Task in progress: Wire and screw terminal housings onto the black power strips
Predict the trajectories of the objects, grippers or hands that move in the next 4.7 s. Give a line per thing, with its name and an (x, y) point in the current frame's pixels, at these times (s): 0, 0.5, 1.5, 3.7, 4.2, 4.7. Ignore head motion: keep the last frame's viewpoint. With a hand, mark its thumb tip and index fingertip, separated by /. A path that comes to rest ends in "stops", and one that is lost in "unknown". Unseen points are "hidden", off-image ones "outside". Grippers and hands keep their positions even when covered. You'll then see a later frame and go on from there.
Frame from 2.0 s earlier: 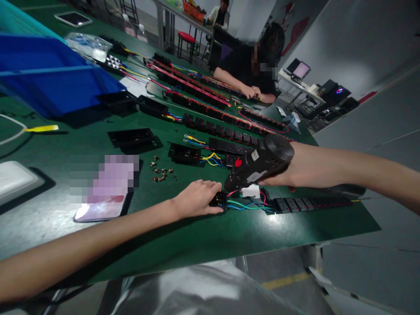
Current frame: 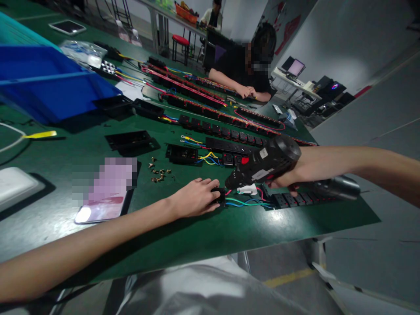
black cordless drill: (272, 161) (283, 164) (272, 167) hidden hidden (295, 173)

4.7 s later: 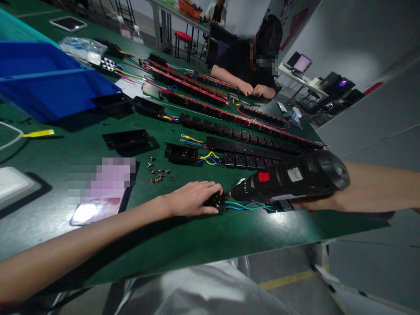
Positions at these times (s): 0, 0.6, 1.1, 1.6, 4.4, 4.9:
black cordless drill: (301, 179) (284, 173) (284, 173) hidden (284, 167) (297, 178)
right hand: (290, 203)/(291, 206) (280, 197)/(288, 201) (283, 198)/(288, 202) unknown

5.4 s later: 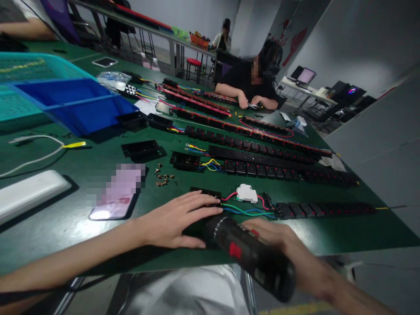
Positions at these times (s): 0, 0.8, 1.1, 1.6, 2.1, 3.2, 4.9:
black cordless drill: (253, 254) (206, 275) (190, 252) (191, 245) stops
socket strip with white breaker and wired terminal housing: (299, 211) (299, 211) (299, 211) (299, 211) (289, 198) (283, 182) (284, 186)
long black power strip with ring-terminal wires: (266, 158) (266, 158) (266, 158) (266, 158) (266, 158) (266, 158) (282, 142)
left hand: (203, 248)/(222, 212) (176, 309)/(214, 255) (183, 296)/(215, 249) (203, 229)/(221, 212) (214, 196)/(230, 189) (215, 178)/(227, 172) (232, 131)/(238, 117)
right hand: (250, 250)/(242, 244) (213, 256)/(209, 254) (196, 246)/(191, 231) (309, 203)/(314, 197) (304, 195)/(304, 188) (296, 177)/(297, 172) unknown

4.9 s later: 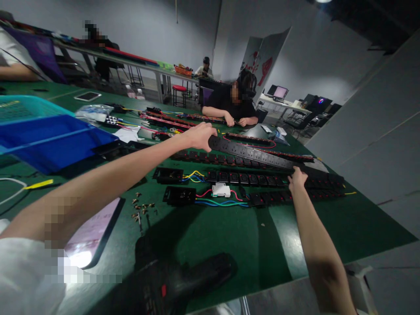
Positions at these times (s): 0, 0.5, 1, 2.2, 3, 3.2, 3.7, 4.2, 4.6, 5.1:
black cordless drill: (172, 282) (172, 282) (172, 282) (172, 282) (172, 282) (172, 282) (172, 282) (172, 282) (172, 291) (162, 307)
long black power strip with ring-terminal wires: (259, 156) (266, 167) (281, 190) (277, 233) (277, 229) (277, 229) (277, 226) (281, 224) (275, 222) (275, 222)
black plastic terminal housing: (117, 180) (117, 180) (117, 180) (117, 180) (117, 180) (119, 179) (163, 207) (167, 228) (164, 234) (165, 235)
left hand: (210, 151)/(215, 137) (213, 171)/(219, 154) (181, 214)/(188, 185) (205, 234)/(210, 213) (160, 187)/(161, 175) (133, 181)/(129, 167) (165, 215)/(178, 192) (163, 236)/(182, 216) (157, 244)/(175, 221) (161, 242)/(179, 219)

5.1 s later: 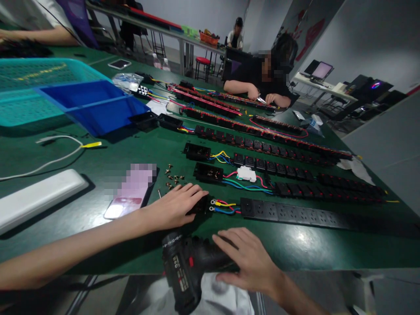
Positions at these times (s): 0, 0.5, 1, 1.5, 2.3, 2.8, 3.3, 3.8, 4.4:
long black power strip with ring-terminal wires: (315, 216) (315, 216) (299, 211) stops
black plastic terminal housing: (196, 206) (201, 203) (203, 200) (203, 200) (203, 201) (205, 202) (205, 202) (202, 200) (202, 200)
left hand: (193, 211)/(210, 194) (200, 210)/(214, 193) (207, 213)/(217, 193) (204, 210)/(213, 193) (204, 211)/(215, 194) (208, 211)/(217, 195) (208, 211)/(217, 194) (181, 176)/(183, 173) (184, 178)/(184, 178)
right hand: (217, 273)/(215, 237) (220, 211)/(217, 205) (220, 211)/(217, 205) (221, 211)/(218, 202) (222, 213)/(219, 209) (223, 211)/(221, 207) (224, 206)/(220, 202) (228, 203)/(223, 200) (231, 200)/(226, 198)

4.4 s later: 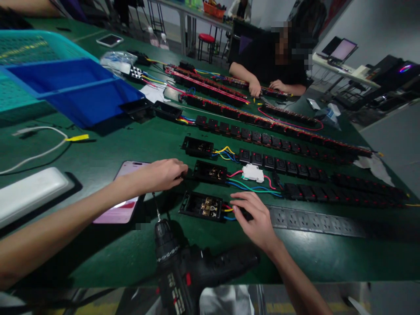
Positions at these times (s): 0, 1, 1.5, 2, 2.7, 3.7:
left hand: (183, 177)/(183, 178) (206, 224)/(222, 202) (205, 220)/(223, 202) (205, 219)/(222, 203) (205, 219)/(222, 203) (209, 203)/(216, 200)
right hand: (236, 207)/(230, 206) (228, 217)/(226, 214) (225, 219)/(223, 219) (225, 219)/(223, 219) (226, 219)/(223, 220) (198, 301)/(193, 249)

